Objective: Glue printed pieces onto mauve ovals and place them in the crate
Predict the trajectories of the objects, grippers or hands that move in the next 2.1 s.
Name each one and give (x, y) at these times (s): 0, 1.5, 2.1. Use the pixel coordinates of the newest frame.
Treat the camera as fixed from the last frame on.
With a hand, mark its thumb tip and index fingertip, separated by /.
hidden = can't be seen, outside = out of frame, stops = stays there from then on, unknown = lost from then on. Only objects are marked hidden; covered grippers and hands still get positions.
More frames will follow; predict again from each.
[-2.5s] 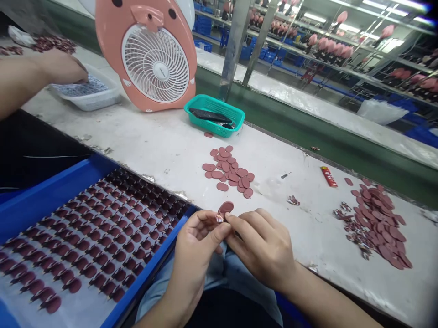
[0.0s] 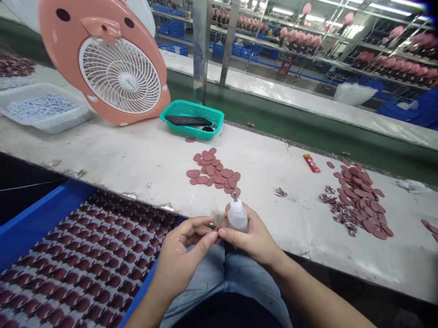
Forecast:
plain mauve oval: (214, 225) (202, 258) (200, 259)
translucent glue bottle: (237, 219) hidden (273, 285)
left hand: (215, 233)/(213, 222) (200, 268)/(201, 242) (201, 265)/(200, 242)

